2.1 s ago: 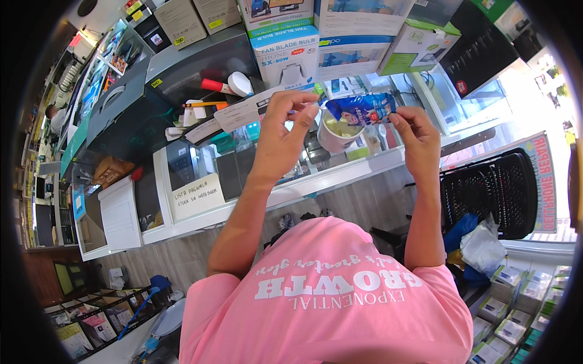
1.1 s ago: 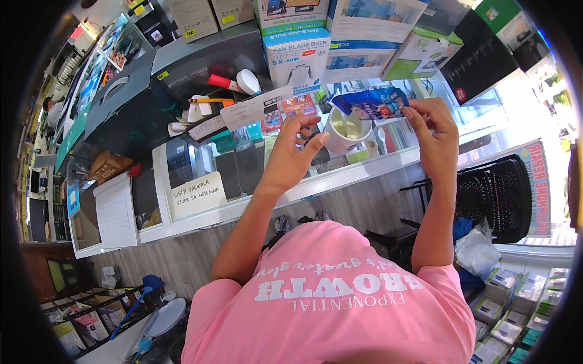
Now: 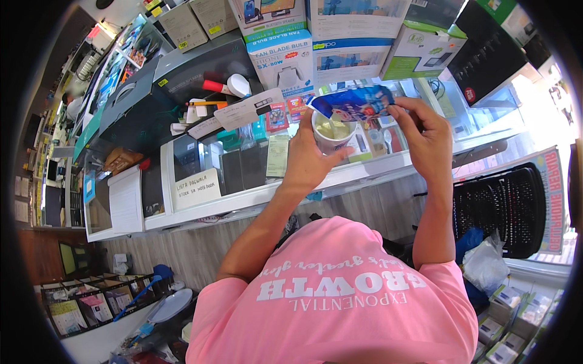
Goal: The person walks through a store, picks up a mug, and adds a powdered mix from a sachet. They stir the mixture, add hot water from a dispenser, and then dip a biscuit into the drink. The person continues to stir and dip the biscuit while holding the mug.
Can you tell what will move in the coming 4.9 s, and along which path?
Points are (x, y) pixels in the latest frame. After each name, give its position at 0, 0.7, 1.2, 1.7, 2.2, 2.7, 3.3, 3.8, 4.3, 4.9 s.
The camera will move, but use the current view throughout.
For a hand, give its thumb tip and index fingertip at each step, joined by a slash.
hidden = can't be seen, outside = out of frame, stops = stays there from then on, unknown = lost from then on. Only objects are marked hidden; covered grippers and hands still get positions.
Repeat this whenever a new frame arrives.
white mug: (333, 129) (302, 155) (163, 270) (128, 302) (110, 297) (88, 270) (71, 230) (66, 202) (71, 156) (82, 119)
blue powder sachet: (355, 103) (341, 104) (189, 203) (125, 268) (103, 268) (90, 245) (80, 206) (72, 176) (89, 139) (107, 105)
white plastic spoon: (323, 116) (289, 132) (160, 251) (128, 298) (112, 298) (90, 267) (73, 229) (67, 203) (73, 155) (84, 118)
left hand: (351, 152)/(315, 111) (325, 165)/(280, 134) (197, 257)/(159, 251) (142, 293)/(131, 298) (119, 290)/(115, 297) (96, 268)/(92, 267) (78, 231)/(74, 229) (71, 203)/(69, 201) (75, 161)/(75, 154) (84, 124)/(85, 117)
right hand: (390, 115)/(391, 109) (359, 121)/(360, 129) (212, 204)/(219, 214) (138, 261)/(141, 265) (111, 262)/(113, 262) (98, 243)/(100, 245) (87, 207)/(88, 208) (77, 177)/(78, 178) (93, 142)/(93, 144) (111, 107)/(110, 108)

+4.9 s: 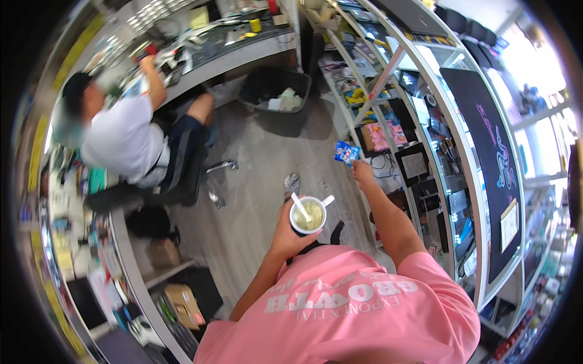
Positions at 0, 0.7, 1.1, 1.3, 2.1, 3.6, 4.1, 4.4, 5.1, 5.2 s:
white mug: (308, 216) (292, 64) (489, 321) outside outside hidden hidden (520, 338) (552, 265) (556, 252)
blue powder sachet: (347, 153) (283, 77) hidden hidden hidden hidden hidden hidden hidden hidden
white plastic spoon: (300, 206) (281, 135) (373, 224) (406, 289) (447, 357) (476, 347) (483, 325) (488, 303) (517, 252) (520, 245)
white swinging counter door: (477, 260) (477, 260) (477, 260) (477, 260) (477, 260) (463, 235) (407, 248) (462, 165) stops
left hand: (318, 232)/(300, 200) (284, 161)/(284, 124) (352, 250)/(380, 220) (378, 305)/(408, 288) (503, 319)/(498, 318) (502, 312)/(494, 308) (446, 344)/(441, 343) (489, 315)/(492, 307) (523, 255)/(521, 254) (527, 245)/(525, 243)
right hand: (351, 160)/(352, 164) (291, 102)/(287, 119) (378, 258)/(380, 252) (387, 314)/(390, 308) (440, 356)/(435, 359) (469, 353)/(464, 353) (476, 336)/(474, 333) (481, 317)/(479, 313) (513, 255)/(510, 258) (515, 247)/(513, 250)

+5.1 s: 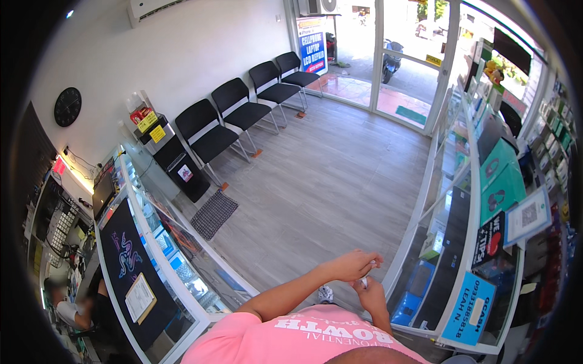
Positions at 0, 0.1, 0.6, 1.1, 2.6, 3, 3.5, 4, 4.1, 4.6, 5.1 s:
white mug: (364, 277) (354, 254) (268, 168) (193, 125) (168, 146) (170, 157) stops
white plastic spoon: (366, 268) (366, 253) (297, 181) (215, 141) hidden hidden hidden hidden hidden hidden hidden
left hand: (376, 266)/(377, 264) (365, 248)/(366, 247) (291, 180)/(293, 178) (211, 136)/(210, 137) (150, 137)/(152, 132) stops
right hand: (353, 282)/(362, 285) (349, 269)/(356, 272) (286, 195)/(295, 195) (212, 153)/(221, 150) (179, 160)/(184, 162) (179, 169)/(185, 170) (182, 169)/(184, 168) (221, 160)/(224, 161) (224, 159)/(227, 160) (225, 164)/(228, 167) (225, 167)/(228, 170)

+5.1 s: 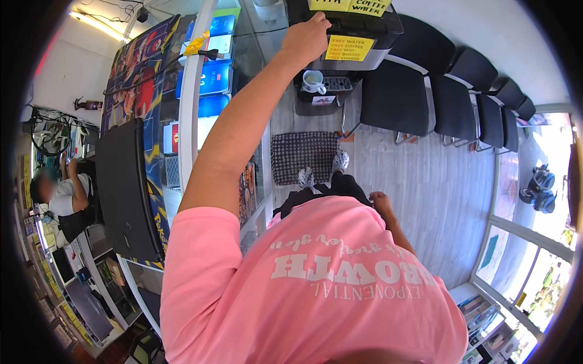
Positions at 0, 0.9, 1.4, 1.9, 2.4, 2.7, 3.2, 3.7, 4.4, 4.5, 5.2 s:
right hand: (372, 194)/(370, 195) (367, 180)/(367, 181) (372, 45)/(375, 22) (370, 44)/(377, 19) stops

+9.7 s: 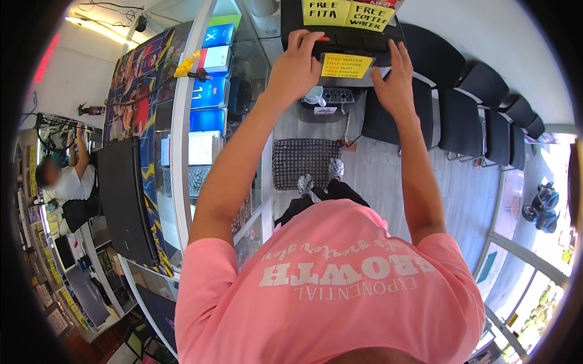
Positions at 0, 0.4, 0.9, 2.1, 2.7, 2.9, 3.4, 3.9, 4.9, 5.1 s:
white mug: (313, 95) (313, 95) (313, 95) (318, 95) (341, 117) (349, 127) (361, 157) (368, 176) (394, 185) (399, 185)
white plastic spoon: hidden hidden hidden hidden (344, 115) (356, 134) (371, 157) (377, 176) (393, 186) (403, 173)
left hand: (311, 58)/(317, 38) (297, 174)/(296, 165) (325, 124)/(320, 122) (320, 110)/(325, 120) (329, 139)/(329, 151) (335, 150)/(333, 160) (346, 164)/(339, 172) (350, 177)/(343, 184) (367, 183)/(358, 189) (370, 183)/(361, 188)
right hand: (378, 70)/(391, 45) (338, 119)/(340, 118) (319, 106)/(328, 111) (328, 97)/(328, 94) (350, 115)/(351, 115) (363, 137)/(363, 137) (377, 163)/(378, 161) (384, 182)/(384, 180) (400, 189)/(399, 186) (409, 180)/(408, 177)

